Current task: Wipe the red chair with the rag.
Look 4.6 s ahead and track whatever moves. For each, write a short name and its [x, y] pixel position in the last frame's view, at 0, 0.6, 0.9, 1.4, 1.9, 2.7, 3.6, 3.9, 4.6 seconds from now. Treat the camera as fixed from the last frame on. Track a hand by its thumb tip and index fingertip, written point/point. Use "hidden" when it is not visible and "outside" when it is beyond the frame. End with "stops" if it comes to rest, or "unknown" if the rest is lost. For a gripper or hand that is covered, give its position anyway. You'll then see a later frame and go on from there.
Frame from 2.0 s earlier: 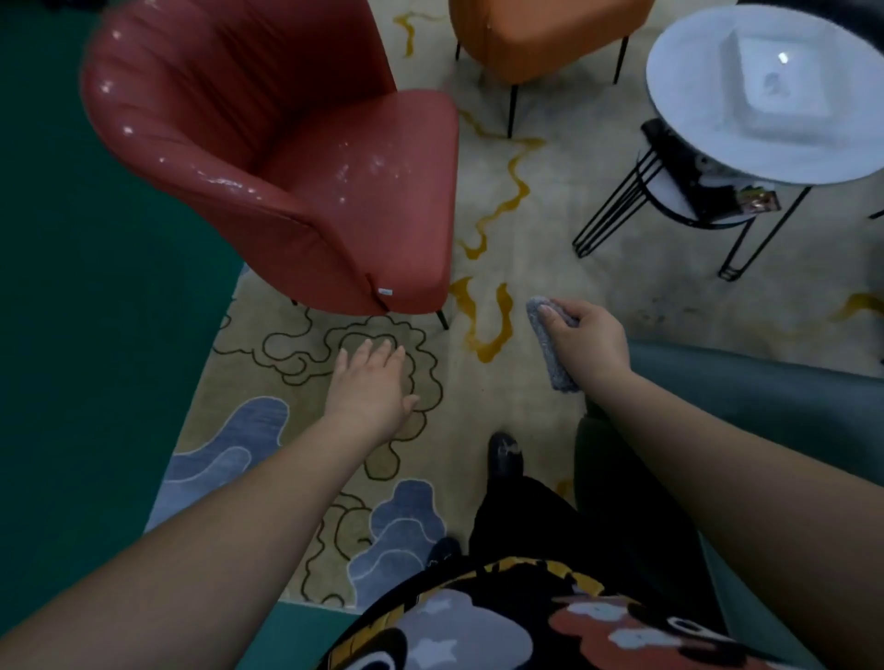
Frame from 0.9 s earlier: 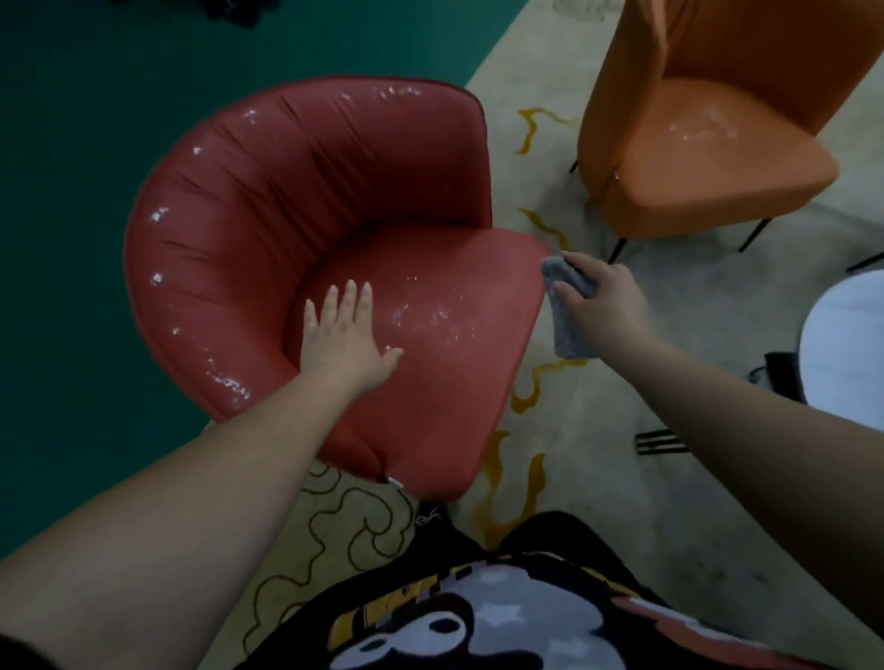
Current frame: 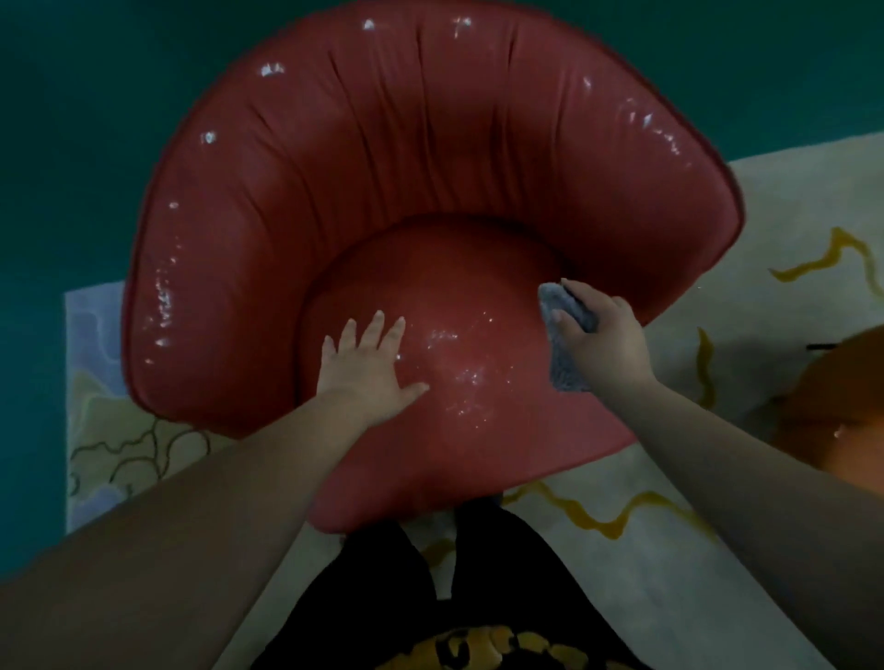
grey-blue rag: [565, 336] [475, 342] [426, 342] [395, 353] [384, 320] [345, 345] [402, 364] [502, 308] [455, 319]
left hand: [429, 380]/[398, 310] [409, 398]/[374, 333] [400, 399]/[360, 334] [397, 397]/[354, 339] [382, 403]/[331, 354] [372, 407]/[320, 363] [406, 403]/[369, 345] [420, 386]/[386, 330] [412, 368]/[378, 315]
right hand: [557, 311]/[567, 280] [456, 327]/[464, 298] [412, 329]/[418, 303] [394, 356]/[394, 336] [382, 317]/[386, 300] [346, 343]/[350, 332] [400, 370]/[398, 356] [499, 301]/[505, 285] [454, 325]/[453, 314]

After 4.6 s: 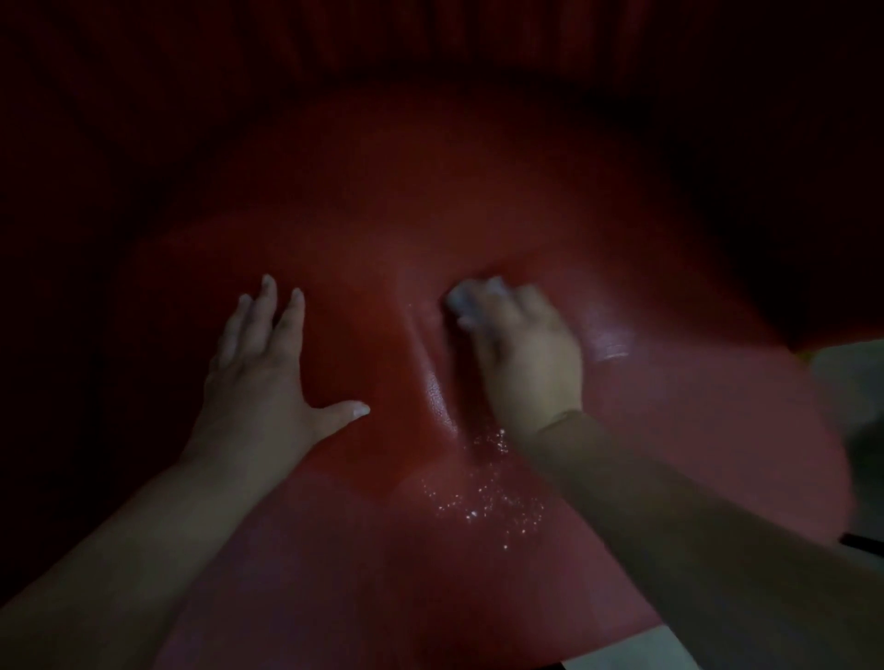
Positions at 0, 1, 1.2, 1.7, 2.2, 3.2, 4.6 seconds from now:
grey-blue rag: [470, 300] [485, 278] [626, 299] [618, 355] [537, 389] [431, 363] [460, 464]
left hand: [369, 408]/[293, 284] [425, 440]/[370, 296] [434, 445]/[387, 301] [429, 446]/[383, 314] [396, 481]/[348, 359] [376, 509]/[327, 384] [375, 531]/[332, 409]
right hand: [467, 315]/[465, 287] [482, 289]/[483, 244] [625, 312]/[628, 278] [603, 382]/[601, 347] [522, 409]/[533, 371] [436, 375]/[429, 333] [459, 484]/[478, 441]

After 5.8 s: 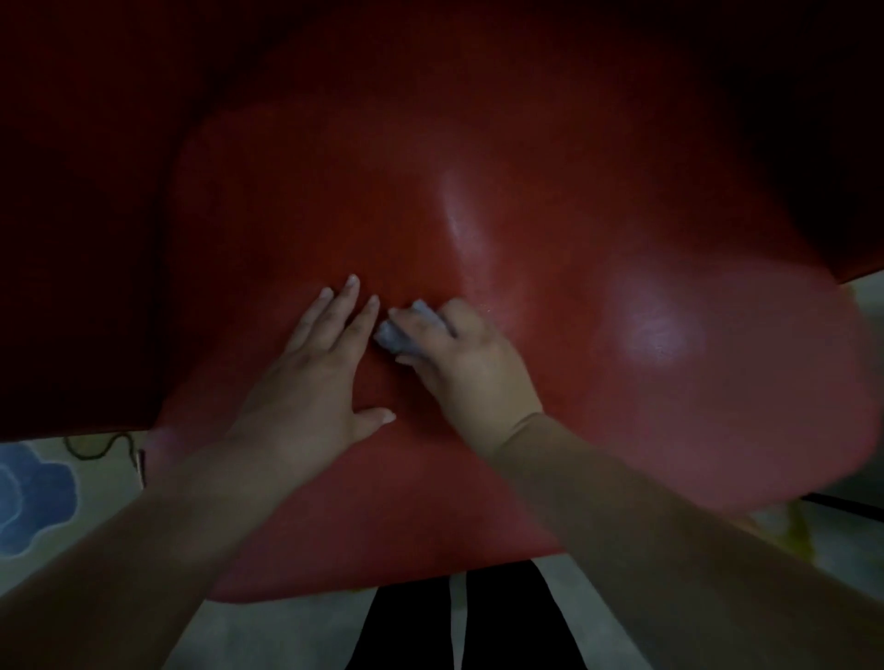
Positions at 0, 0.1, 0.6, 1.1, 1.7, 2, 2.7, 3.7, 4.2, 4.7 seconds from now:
grey-blue rag: [406, 330] [447, 312] [546, 215] hidden hidden hidden hidden hidden outside hidden
left hand: [397, 413]/[373, 288] [397, 412]/[374, 286] [319, 346]/[247, 175] unknown
right hand: [404, 356]/[400, 311] [449, 331]/[449, 290] [521, 164]/[528, 97] unknown

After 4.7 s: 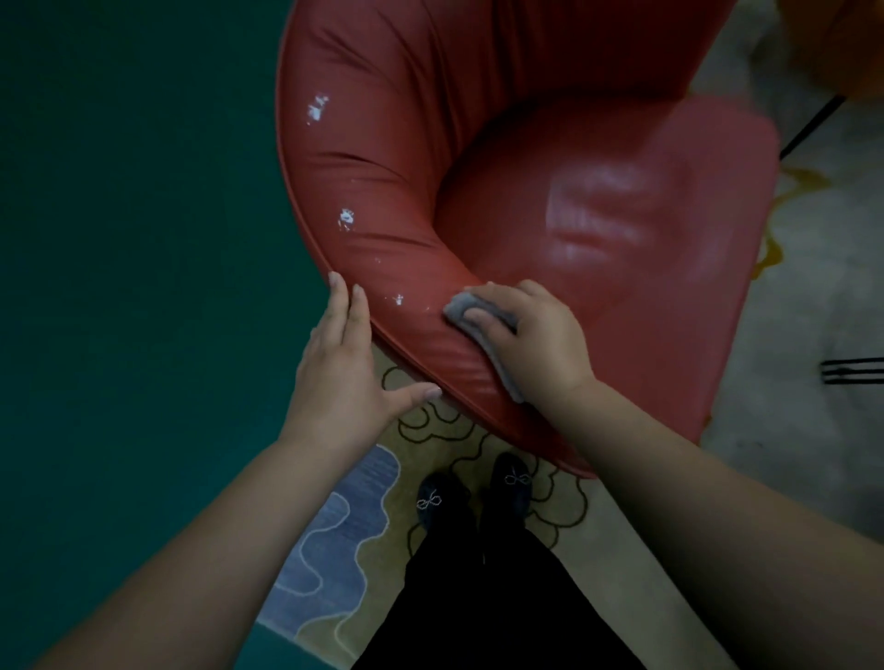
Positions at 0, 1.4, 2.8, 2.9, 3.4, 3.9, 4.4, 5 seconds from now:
grey-blue rag: [483, 334] [319, 220] [382, 116] [314, 89] [373, 97] [377, 18] outside outside
left hand: [445, 389]/[356, 280] [338, 274]/[279, 159] [312, 177]/[272, 60] [314, 169]/[273, 55] [326, 127]/[285, 18] [323, 50]/outside [311, 24]/outside [312, 23]/outside
right hand: [471, 308]/[472, 281] [310, 221]/[323, 183] [372, 80]/[388, 61] [308, 85]/[321, 61] [366, 69]/[380, 44] outside outside outside

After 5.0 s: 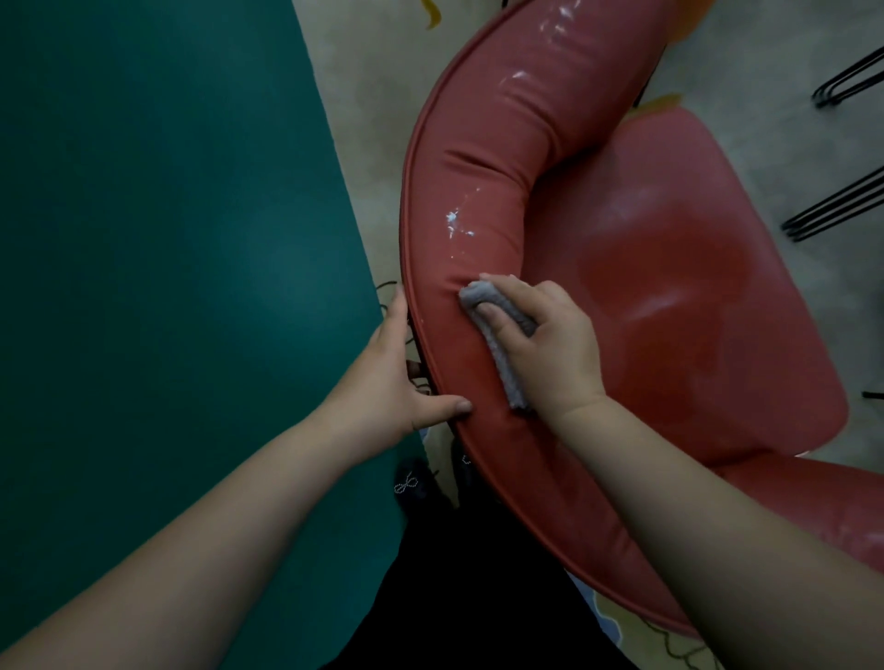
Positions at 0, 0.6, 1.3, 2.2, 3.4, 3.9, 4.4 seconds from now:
grey-blue rag: [497, 337] [488, 292] [479, 223] [450, 205] [504, 90] [530, 82] [529, 33]
left hand: [473, 409]/[409, 275] [475, 341]/[409, 223] [423, 259]/[429, 144] [427, 152]/[469, 80] [413, 149]/[461, 57] [471, 123]/[474, 33] [492, 101]/[509, 2]
right hand: [484, 306]/[484, 270] [482, 259]/[488, 222] [476, 179]/[495, 158] [449, 179]/[474, 149] [510, 44]/[529, 32] [533, 47]/[556, 31] outside

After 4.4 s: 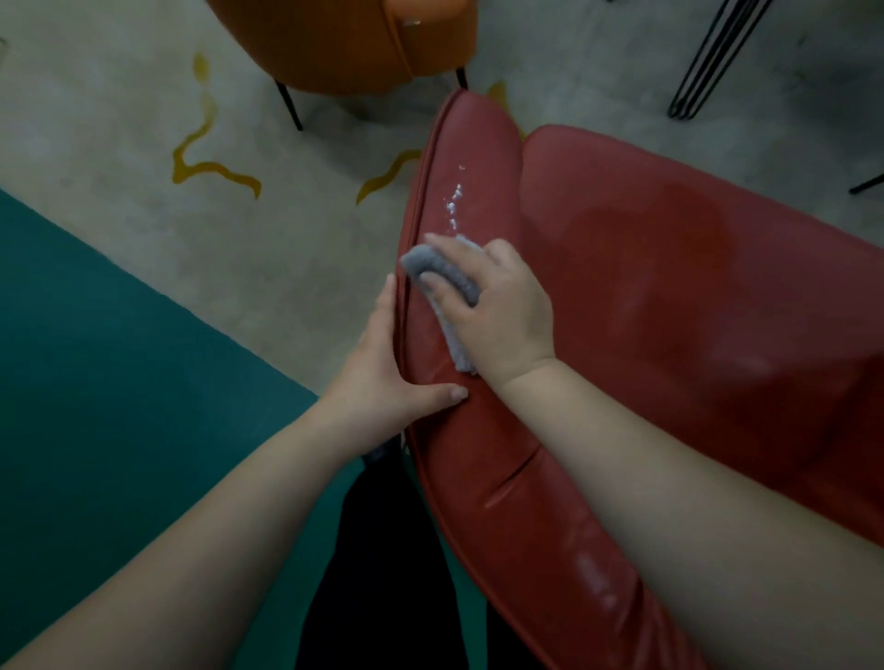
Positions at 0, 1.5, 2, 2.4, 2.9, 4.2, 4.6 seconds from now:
grey-blue rag: [442, 297] [534, 244] [536, 296] [515, 320] [526, 362] [599, 464] [821, 542]
left hand: [466, 393]/[392, 273] [443, 238]/[440, 112] [443, 242]/[442, 119] [422, 321]/[436, 182] [423, 302]/[443, 184] [512, 430]/[544, 341] [651, 535]/[637, 437]
right hand: [424, 271]/[430, 229] [539, 208]/[544, 202] [542, 253]/[551, 240] [526, 277]/[548, 255] [539, 327]/[562, 308] [590, 427]/[603, 400] [815, 500]/[807, 471]

